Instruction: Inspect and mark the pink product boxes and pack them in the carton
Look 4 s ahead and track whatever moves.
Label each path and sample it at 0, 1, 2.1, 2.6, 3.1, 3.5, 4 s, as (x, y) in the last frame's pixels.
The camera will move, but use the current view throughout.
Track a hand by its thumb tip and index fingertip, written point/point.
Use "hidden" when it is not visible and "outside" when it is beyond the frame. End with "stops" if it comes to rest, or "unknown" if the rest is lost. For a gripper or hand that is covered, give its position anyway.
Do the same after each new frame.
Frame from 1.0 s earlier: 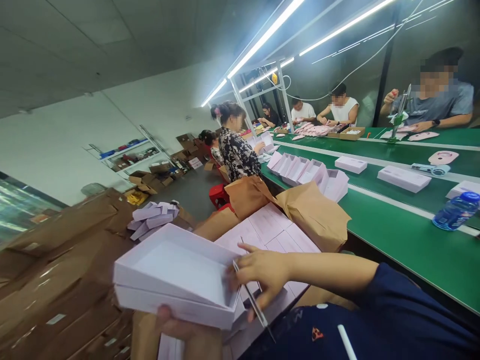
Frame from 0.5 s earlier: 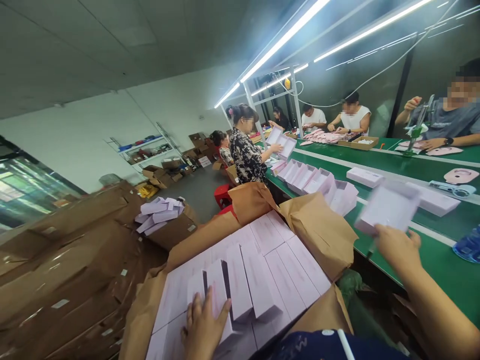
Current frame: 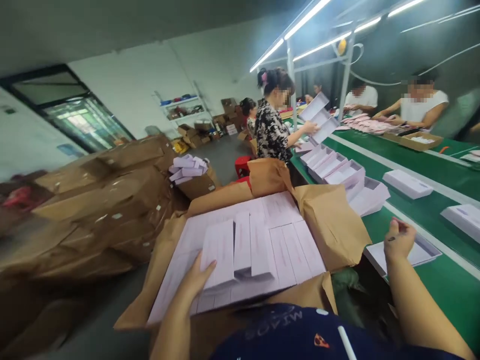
pen with black grip: (395, 237) (251, 294) (248, 258) (249, 257) (245, 275) stops
pink product box: (217, 255) (186, 287) (219, 266) (218, 266) (217, 258) (218, 255) (218, 253)
right hand: (391, 214)/(391, 215) (236, 284)/(241, 287) (248, 244)/(237, 238) (249, 252)/(237, 238) (237, 286)/(230, 232) (238, 284)/(232, 231) (241, 279)/(233, 229)

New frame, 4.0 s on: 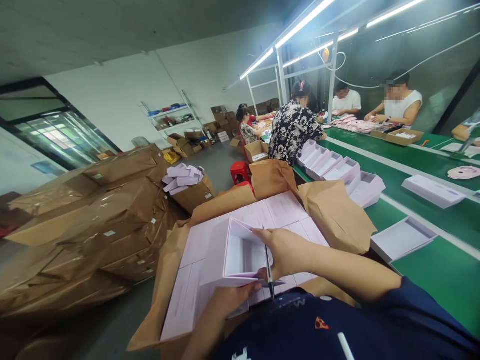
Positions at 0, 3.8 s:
pen with black grip: (269, 268) (310, 214)
pink product box: (236, 254) (261, 229)
left hand: (257, 282)/(257, 278) (239, 271)/(225, 232)
right hand: (266, 276)/(250, 229) (299, 237)/(301, 203)

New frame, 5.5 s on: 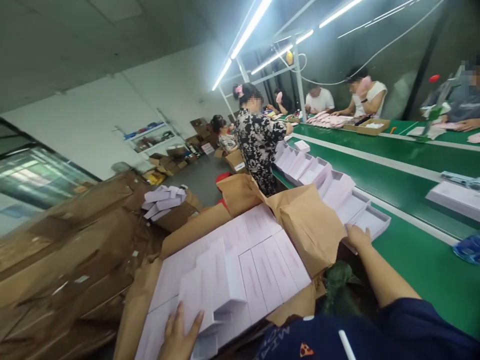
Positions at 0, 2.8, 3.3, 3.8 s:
pen with black grip: hidden (202, 293) (206, 303) (209, 307)
pink product box: (367, 225) (301, 262) stops
pink product box: hidden (162, 335) (173, 304) (171, 314)
right hand: (341, 216)/(345, 215) (198, 292)/(184, 295) (195, 338)/(188, 283) (198, 339)/(190, 281)

